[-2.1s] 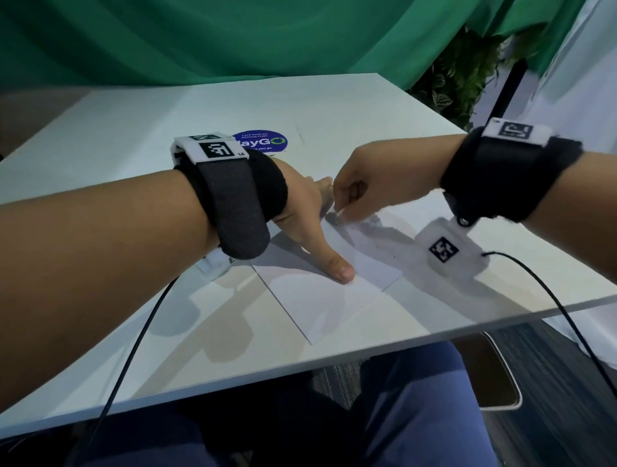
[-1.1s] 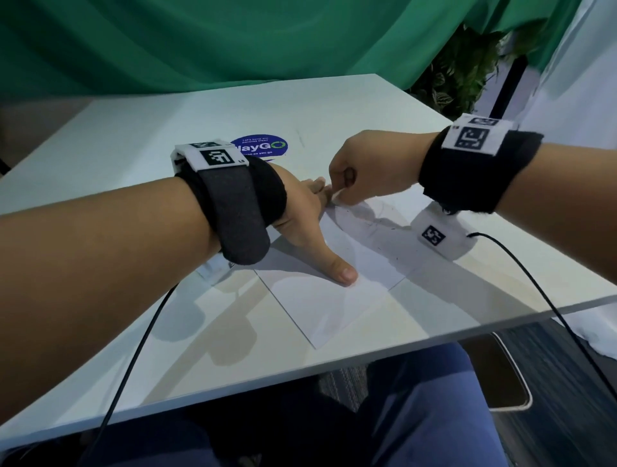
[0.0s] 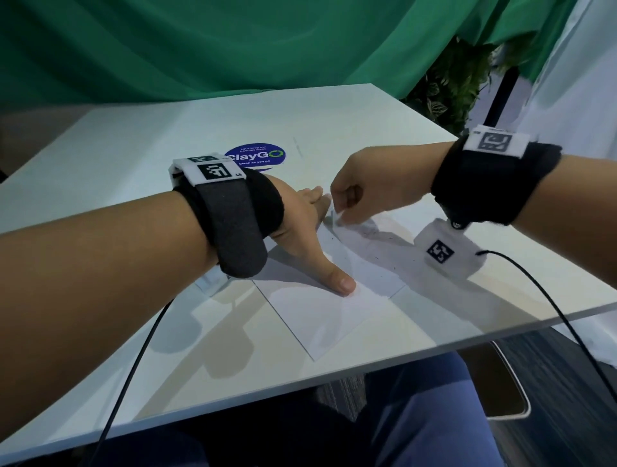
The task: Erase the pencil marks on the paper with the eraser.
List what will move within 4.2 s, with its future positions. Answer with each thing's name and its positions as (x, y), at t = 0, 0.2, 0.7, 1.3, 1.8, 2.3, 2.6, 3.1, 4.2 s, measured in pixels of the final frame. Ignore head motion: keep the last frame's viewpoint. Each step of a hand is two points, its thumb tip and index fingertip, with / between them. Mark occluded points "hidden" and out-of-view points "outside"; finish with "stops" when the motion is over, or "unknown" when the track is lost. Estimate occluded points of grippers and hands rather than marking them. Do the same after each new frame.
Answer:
small white eraser: (336, 220) (342, 196) (341, 196) (330, 201) (306, 235) (312, 218) (316, 216) (313, 239) (328, 201)
left hand: (354, 288)/(329, 194) (354, 285)/(329, 194) (344, 280)/(330, 196) (321, 274)/(309, 189) (319, 266)/(314, 208) (321, 272)/(315, 204) (321, 278)/(317, 204) (324, 282)/(322, 208) (319, 274)/(310, 191)
right hand: (343, 215)/(351, 213) (345, 195)/(354, 196) (344, 195)/(353, 197) (333, 201)/(343, 201) (311, 234)/(324, 232) (312, 220)/(323, 217) (316, 218)/(328, 216) (313, 237)/(328, 235) (332, 204)/(343, 204)

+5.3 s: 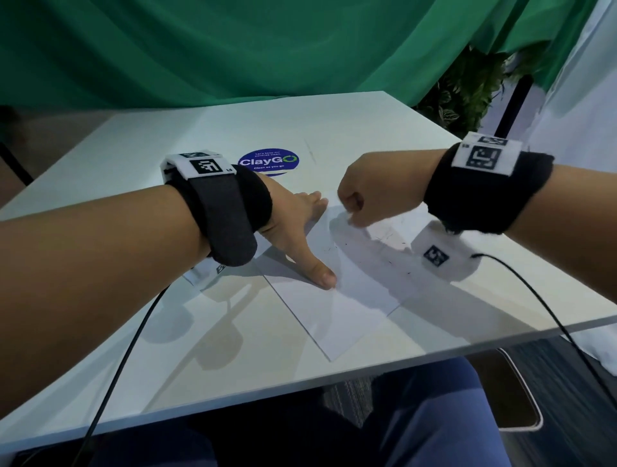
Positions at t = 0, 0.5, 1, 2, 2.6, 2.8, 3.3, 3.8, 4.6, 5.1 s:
white paper sheet: (340, 258) (340, 258) (350, 253) (341, 239) stops
small white eraser: (349, 220) (335, 228) hidden hidden hidden hidden hidden hidden hidden hidden
left hand: (334, 281)/(324, 200) (336, 282)/(330, 204) (339, 270)/(321, 199) (410, 312)/(387, 240) (352, 266)/(318, 214) (452, 316)/(425, 238) (373, 272)/(321, 214) (459, 311)/(421, 243) (343, 300)/(306, 239) (433, 292)/(403, 228)
right hand: (351, 218)/(362, 217) (340, 229)/(354, 226) (396, 208)/(409, 203) (400, 206)/(410, 200) stops

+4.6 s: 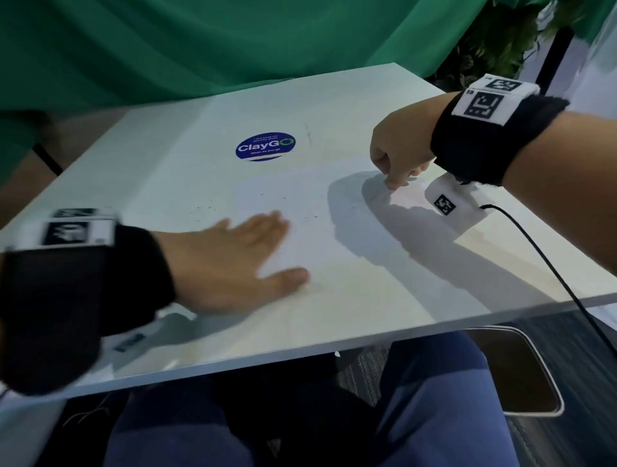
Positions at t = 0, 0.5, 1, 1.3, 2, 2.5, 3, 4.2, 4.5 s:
left hand: (310, 277)/(289, 220) (405, 269)/(386, 205) (282, 225)/(259, 183) (371, 279)/(359, 218) (364, 253)/(349, 201) (282, 208)/(252, 169) (265, 209)/(223, 186) (287, 249)/(275, 207) (266, 223)/(243, 178)

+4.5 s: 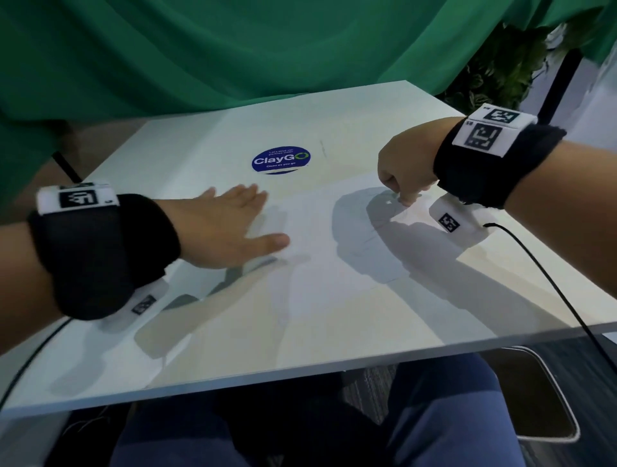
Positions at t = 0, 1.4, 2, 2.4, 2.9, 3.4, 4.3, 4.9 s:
white paper sheet: (335, 232) (358, 242) stops
small white eraser: hidden (376, 221) (375, 230) (377, 219) (368, 221) (369, 205) (366, 219) (380, 215)
left hand: (286, 237)/(261, 192) (388, 269)/(374, 198) (386, 268)/(371, 198) (387, 268)/(369, 194) (386, 270)/(365, 197) (387, 265)/(362, 192) (390, 270)/(368, 202) (386, 267)/(368, 190)
right hand: (407, 197)/(412, 189) (378, 219)/(391, 219) (377, 225)/(392, 225) (381, 217)/(394, 218) (370, 214)/(385, 214) (371, 204)/(382, 205) (370, 216)/(385, 216) (383, 212)/(398, 212)

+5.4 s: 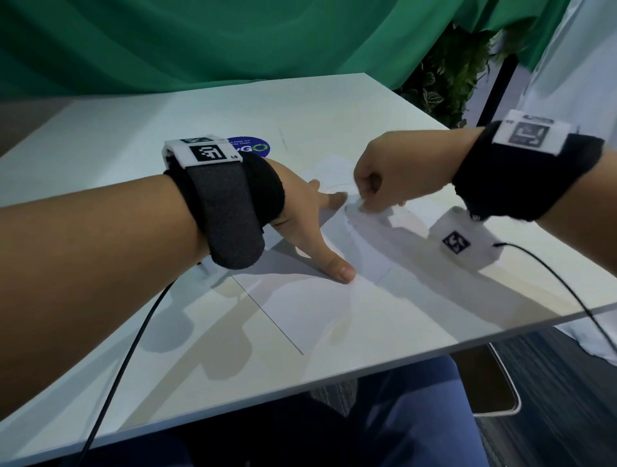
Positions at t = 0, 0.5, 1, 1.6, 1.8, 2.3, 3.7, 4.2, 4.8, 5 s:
white paper sheet: (322, 244) (322, 244) (322, 244) (322, 244) (322, 244) (322, 244) (322, 244) (326, 248) (315, 256) (316, 255)
small white eraser: (361, 206) (350, 224) (333, 247) (334, 237) (336, 227) (355, 217) (340, 246) (369, 212) (325, 189) (295, 212)
left hand: (359, 273)/(343, 188) (358, 273)/(348, 193) (360, 276)/(346, 230) (358, 272)/(344, 206) (361, 278)/(343, 211) (359, 274)/(350, 194) (364, 277)/(360, 206) (332, 251)/(328, 184) (322, 259)/(307, 188) (319, 259)/(319, 197)
right hand: (360, 204)/(375, 204) (347, 224)/(369, 224) (338, 237)/(354, 237) (333, 233)/(352, 233) (335, 225)/(352, 225) (355, 219)/(372, 221) (344, 244)/(363, 242) (371, 209)/(387, 212) (325, 189)/(339, 191) (303, 209)/(316, 209)

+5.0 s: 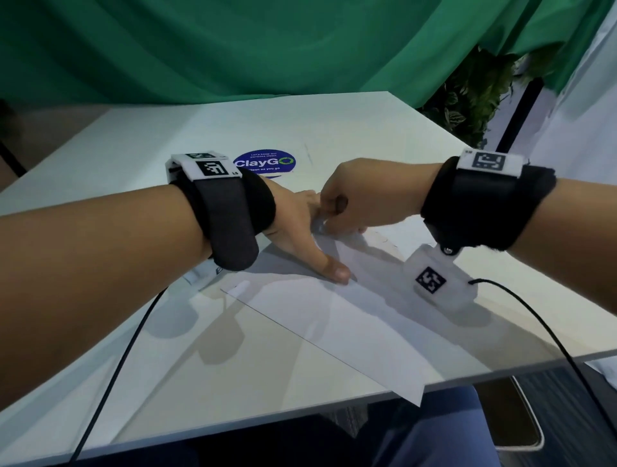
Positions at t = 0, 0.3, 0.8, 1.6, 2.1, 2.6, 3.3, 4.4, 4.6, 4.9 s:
small white eraser: (323, 226) (328, 222) (343, 204) (329, 201) (345, 204) (343, 215) (373, 196) (363, 202) (346, 219) (349, 215)
left hand: (347, 275)/(345, 213) (345, 274)/(343, 208) (347, 276)/(335, 198) (346, 274)/(334, 197) stops
right hand: (331, 224)/(344, 225) (339, 217)/(352, 221) (346, 202)/(360, 210) (333, 201)/(346, 205) (351, 202)/(366, 208) (351, 210)/(367, 214) (380, 196)/(392, 200) (370, 204)/(383, 209) (352, 215)/(367, 218) (354, 213)/(370, 215)

